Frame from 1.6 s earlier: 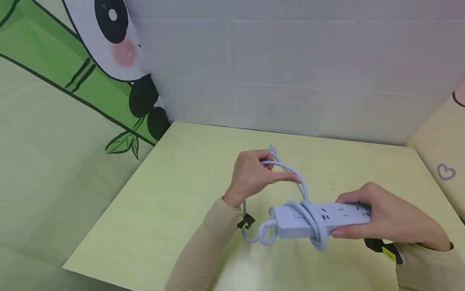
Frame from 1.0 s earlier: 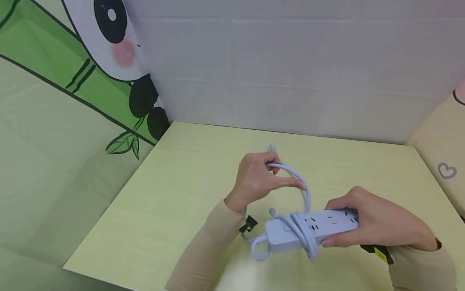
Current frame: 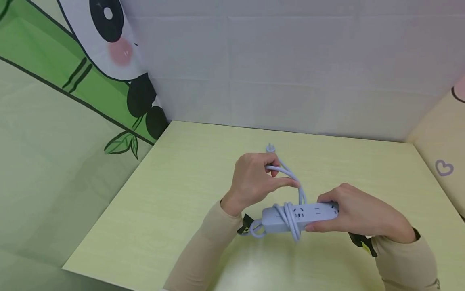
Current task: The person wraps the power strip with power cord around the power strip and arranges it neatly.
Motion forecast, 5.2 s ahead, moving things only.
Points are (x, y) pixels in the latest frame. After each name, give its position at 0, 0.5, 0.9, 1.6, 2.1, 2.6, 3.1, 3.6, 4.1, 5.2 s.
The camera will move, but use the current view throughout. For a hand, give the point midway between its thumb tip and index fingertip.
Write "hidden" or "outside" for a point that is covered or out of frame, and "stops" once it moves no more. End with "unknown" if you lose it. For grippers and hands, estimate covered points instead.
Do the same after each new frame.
white power strip with cord: (299, 217) (306, 212) (309, 207) (323, 181) (325, 167) (321, 165) (321, 156) (333, 146) (349, 131) (361, 138)
left hand: (279, 182) (281, 184) (283, 185) (301, 175) (300, 180) (294, 192) (295, 191) (301, 187) (310, 180) (304, 178)
right hand: (309, 224) (315, 220) (319, 217) (330, 191) (330, 182) (326, 182) (328, 176) (332, 163) (345, 150) (357, 152)

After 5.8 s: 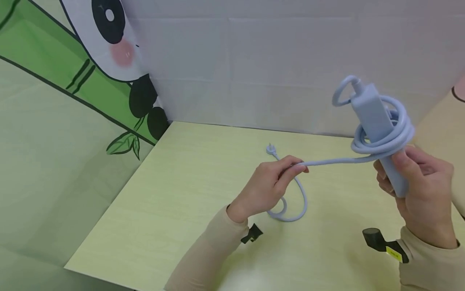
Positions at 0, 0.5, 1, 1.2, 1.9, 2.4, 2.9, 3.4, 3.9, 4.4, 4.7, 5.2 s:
white power strip with cord: (382, 137) (375, 148) (359, 162) (353, 171) (337, 202) (329, 224) (326, 231) (323, 220) (320, 210) (318, 197) (318, 188) (323, 164)
left hand: (298, 171) (293, 162) (291, 159) (293, 158) (289, 166) (287, 179) (287, 184) (290, 182) (293, 181) (296, 181) (297, 182) (302, 184)
right hand: (377, 152) (373, 162) (362, 166) (355, 174) (343, 207) (337, 231) (337, 237) (332, 226) (329, 216) (325, 207) (321, 198) (325, 178)

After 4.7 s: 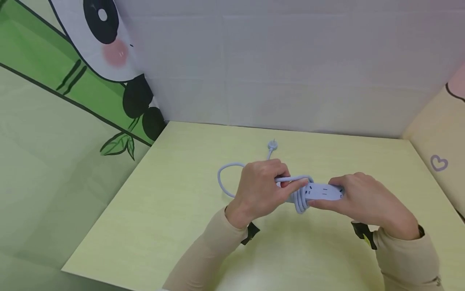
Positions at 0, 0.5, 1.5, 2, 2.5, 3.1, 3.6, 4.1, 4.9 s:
white power strip with cord: (309, 192) (313, 168) (323, 156) (334, 146) (342, 143) (347, 146) (350, 150) (357, 159) (347, 168)
left hand: (287, 186) (290, 188) (304, 196) (313, 193) (316, 192) (317, 189) (305, 189) (297, 186) (291, 179)
right hand: (312, 203) (317, 182) (330, 173) (335, 164) (343, 159) (345, 157) (350, 162) (360, 172) (351, 176)

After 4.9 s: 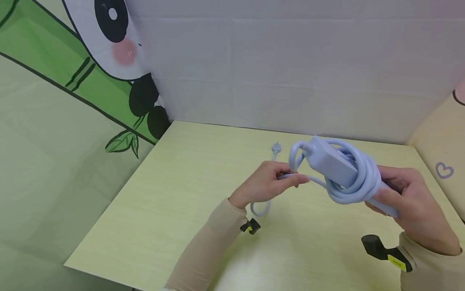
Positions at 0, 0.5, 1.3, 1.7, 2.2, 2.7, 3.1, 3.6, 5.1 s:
white power strip with cord: (352, 175) (345, 192) (322, 203) (315, 215) (312, 220) (308, 213) (307, 205) (305, 190) (323, 157)
left hand: (294, 183) (284, 175) (276, 167) (279, 167) (278, 166) (278, 163) (279, 165) (279, 167) (293, 173)
right hand: (355, 183) (349, 196) (327, 212) (322, 226) (321, 229) (315, 223) (313, 215) (310, 202) (325, 172)

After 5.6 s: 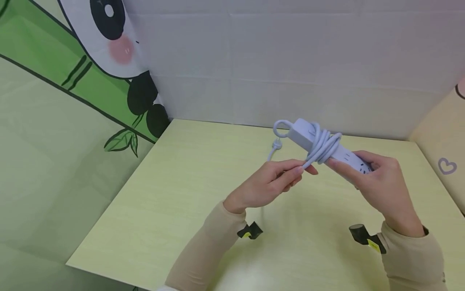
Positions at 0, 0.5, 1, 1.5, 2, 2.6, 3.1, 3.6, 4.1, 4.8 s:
white power strip with cord: (329, 149) (334, 149) (345, 157) (346, 158) (344, 153) (330, 197) (314, 216) (307, 215) (304, 203) (306, 184)
left hand: (302, 172) (301, 178) (285, 185) (279, 183) (280, 182) (269, 185) (262, 174) (264, 170) (266, 166) (276, 167)
right hand: (328, 163) (335, 159) (348, 165) (347, 169) (342, 165) (332, 199) (321, 221) (313, 223) (311, 214) (311, 195)

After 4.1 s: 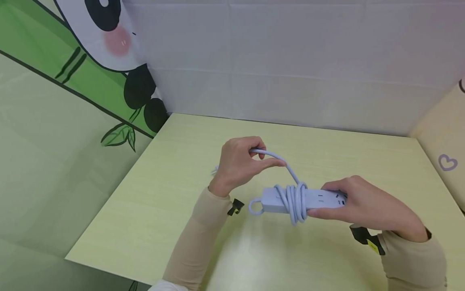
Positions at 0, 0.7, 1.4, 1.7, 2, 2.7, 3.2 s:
white power strip with cord: (303, 200) (305, 182) (321, 159) (317, 156) (315, 160) (320, 164) (321, 170)
left hand: (265, 163) (275, 164) (290, 165) (290, 172) (282, 184) (278, 202) (282, 198)
right hand: (310, 212) (310, 192) (321, 172) (319, 173) (315, 176) (316, 177) (321, 183)

